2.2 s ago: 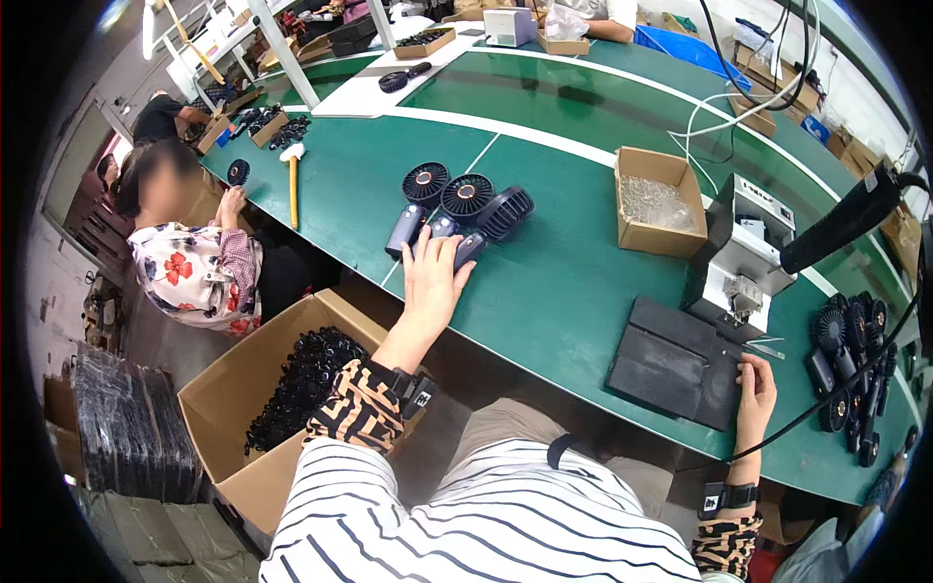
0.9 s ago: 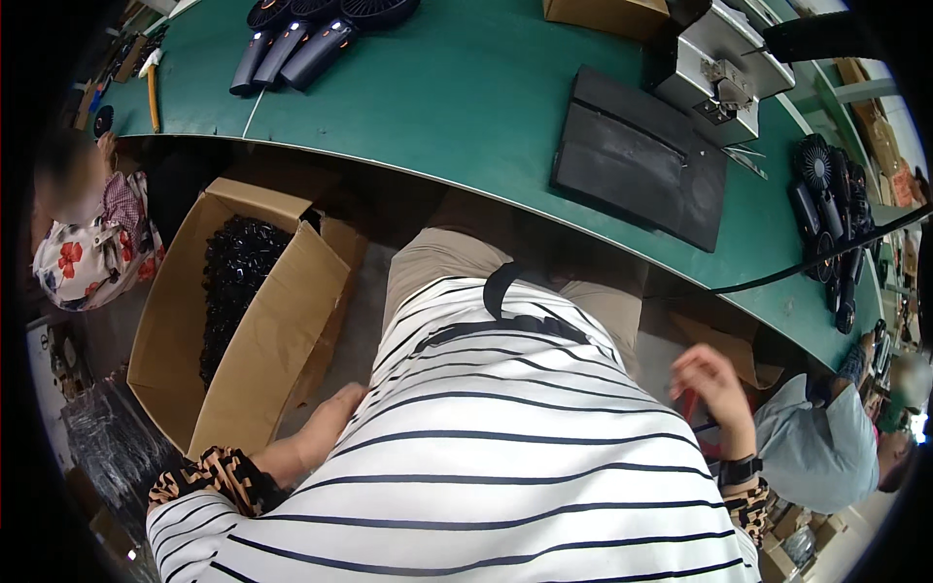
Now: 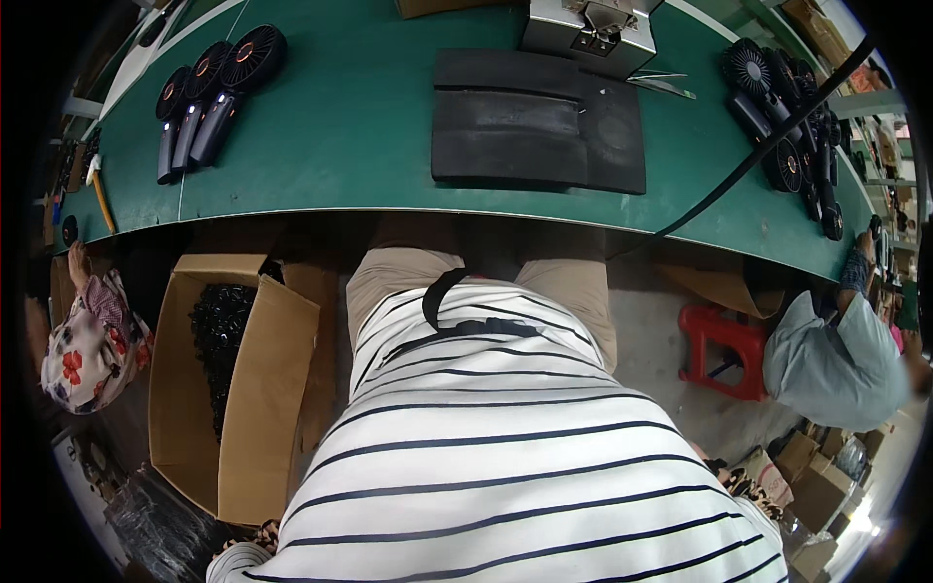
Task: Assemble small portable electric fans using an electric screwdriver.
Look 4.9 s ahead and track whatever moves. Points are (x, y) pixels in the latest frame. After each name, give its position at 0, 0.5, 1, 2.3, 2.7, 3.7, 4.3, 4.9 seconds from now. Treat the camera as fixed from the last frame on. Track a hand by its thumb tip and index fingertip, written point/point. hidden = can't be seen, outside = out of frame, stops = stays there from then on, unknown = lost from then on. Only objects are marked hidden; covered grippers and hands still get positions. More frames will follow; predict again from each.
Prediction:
right hand: (629, 476)/(628, 458) (626, 459)/(624, 439) (541, 360)/(533, 337) (595, 346)/(579, 324) (598, 339)/(584, 319) (516, 288)/(516, 265) (492, 310)/(487, 292) (486, 331)/(484, 297)

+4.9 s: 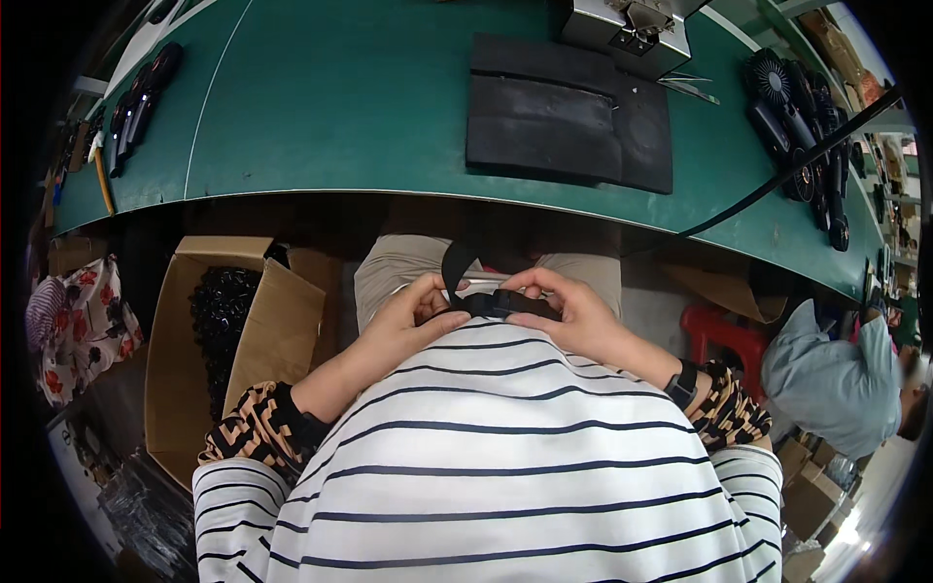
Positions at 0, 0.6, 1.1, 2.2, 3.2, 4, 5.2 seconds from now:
dark blue handheld fan: (783, 152) (783, 152) (783, 152) (783, 152) (772, 152) (589, 105) (614, 132)
left hand: (464, 320)/(462, 295) (445, 347)/(454, 290) (434, 301)/(436, 295) (511, 333)/(504, 307) (511, 304)/(536, 278) (556, 138)/(573, 71) (591, 153)/(601, 96)
right hand: (507, 324)/(506, 291) (562, 346)/(544, 312) (570, 318)/(571, 317) (540, 279)/(550, 268) (761, 177)/(787, 149) (749, 40)/outside unknown

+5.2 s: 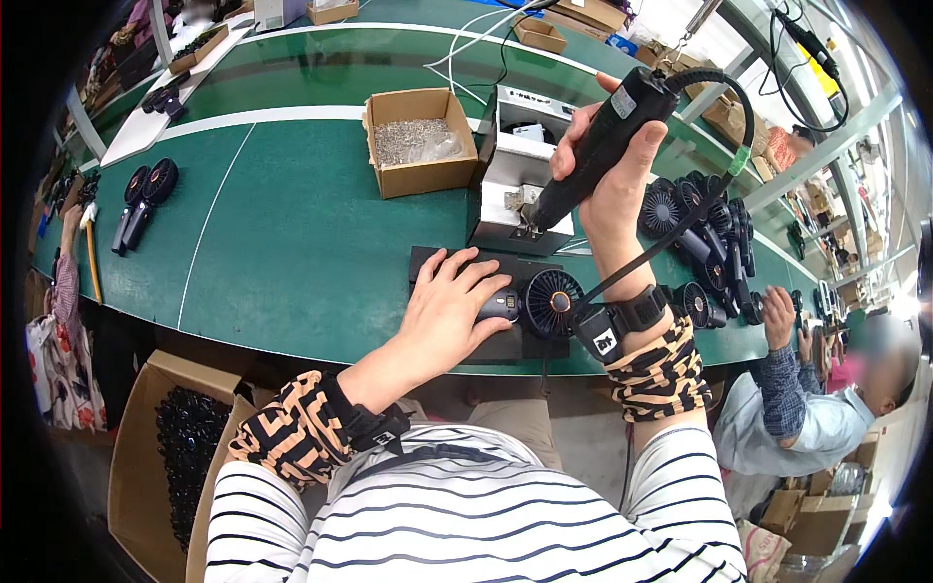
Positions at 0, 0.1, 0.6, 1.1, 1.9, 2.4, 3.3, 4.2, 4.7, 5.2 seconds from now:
black electric screwdriver: (605, 146) (606, 160) (603, 142) (609, 140) (611, 197) (600, 229) (605, 165) (613, 273) (631, 261) (605, 314)
right hand: (670, 129)/(594, 76) (677, 147)/(598, 88) (671, 135)/(601, 72) (683, 140)/(614, 65) (693, 217)/(606, 115) (670, 256)/(579, 173) (682, 165)/(599, 89) (692, 311)/(611, 188) (729, 297)/(634, 162) (676, 353)/(596, 233)

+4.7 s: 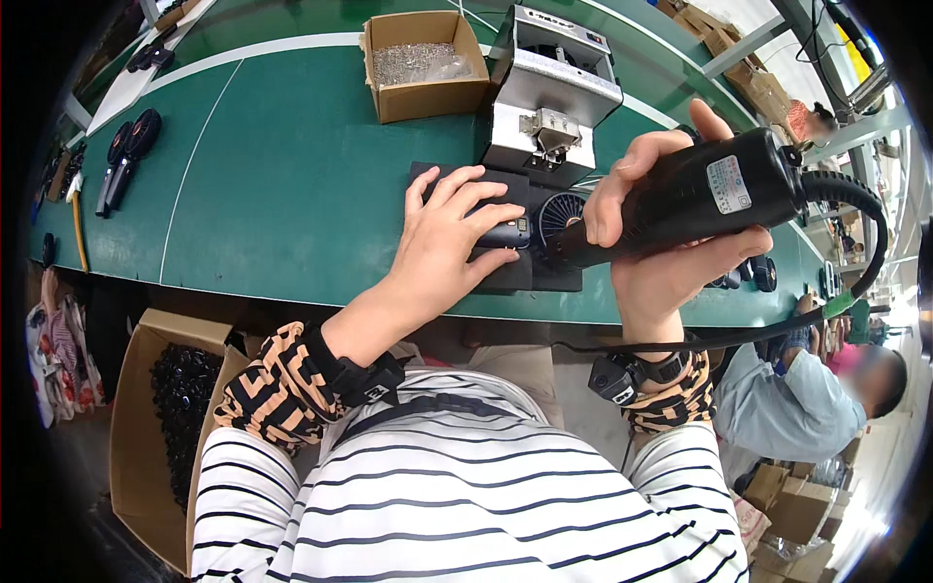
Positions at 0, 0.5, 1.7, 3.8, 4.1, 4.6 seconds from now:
black electric screwdriver: (678, 198) (639, 258) (670, 221) (689, 194) (697, 197) (670, 198)
left hand: (505, 256)/(516, 214) (504, 287)/(503, 269) (512, 290)/(509, 273) (518, 271)/(505, 258) (516, 264)/(520, 224) (505, 260)/(515, 207)
right hand: (790, 257)/(681, 91) (719, 313)/(628, 167) (791, 276)/(676, 105) (819, 261)/(687, 65) (813, 270)/(701, 77) (776, 254)/(667, 94)

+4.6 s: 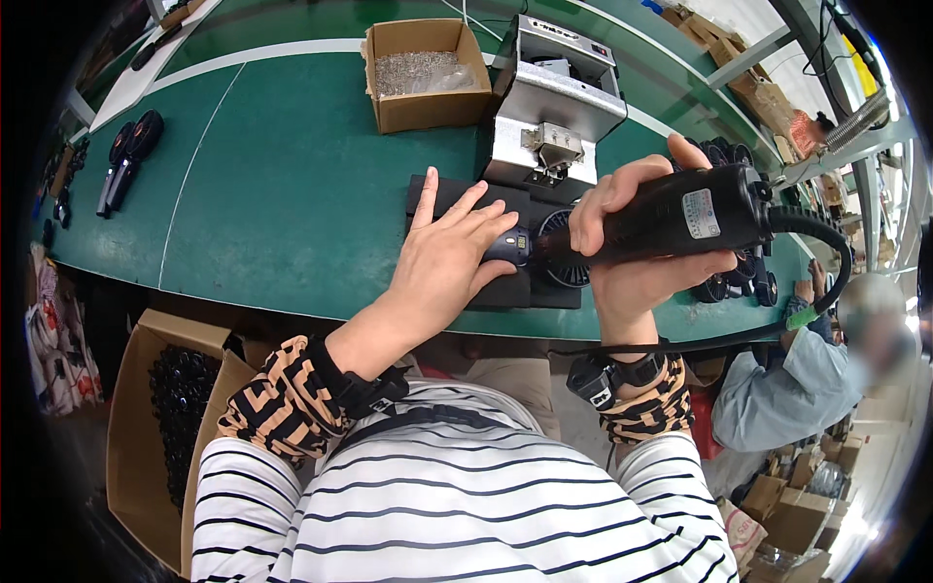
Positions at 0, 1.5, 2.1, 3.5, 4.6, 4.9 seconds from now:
black electric screwdriver: (659, 217) (674, 19) (674, 19) (658, 89) (628, 154) (634, 196)
dark blue handheld fan: (529, 245) (428, 188) (189, 186) stops
dark blue handheld fan: hidden (699, 232) (692, 223) (525, 239) stops
left hand: (504, 267)/(514, 219) (421, 212)/(411, 199) (186, 190)/(163, 166) (500, 256)/(504, 209) stops
right hand: (751, 273)/(661, 122) (677, 256)/(705, 230) (692, 236)/(722, 211) (710, 58)/(678, 20) (715, 175)/(626, 83) (707, 246)/(613, 131)

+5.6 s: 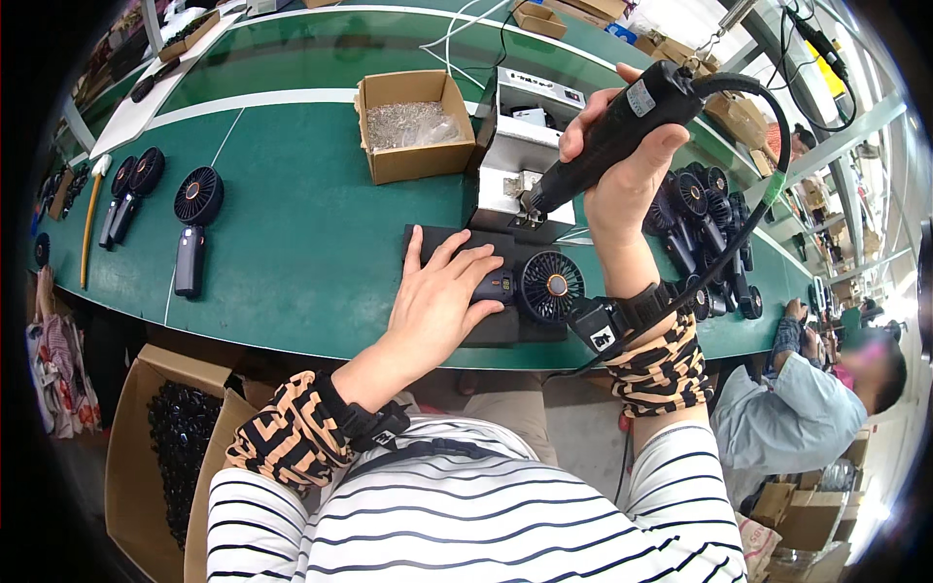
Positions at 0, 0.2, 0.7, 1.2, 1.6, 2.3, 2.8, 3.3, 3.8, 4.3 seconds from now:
black electric screwdriver: (615, 136) (627, 151) (621, 138) (637, 228) (643, 241) (647, 250) (635, 310) (722, 186) (667, 166) (520, 57)
dark blue handheld fan: (514, 287) (515, 287) (516, 287) (517, 285) (515, 283) (516, 283) (516, 284) (502, 273) (386, 241) (179, 229)
right hand: (696, 142)/(620, 65) (710, 155)/(616, 72) (700, 148)/(619, 66) (720, 282)/(624, 143) (733, 300)/(629, 149) (722, 308)/(638, 165) (689, 384)/(612, 218) (855, 247)/(756, 91) (720, 173)/(683, 114) (655, 273)/(682, 245)

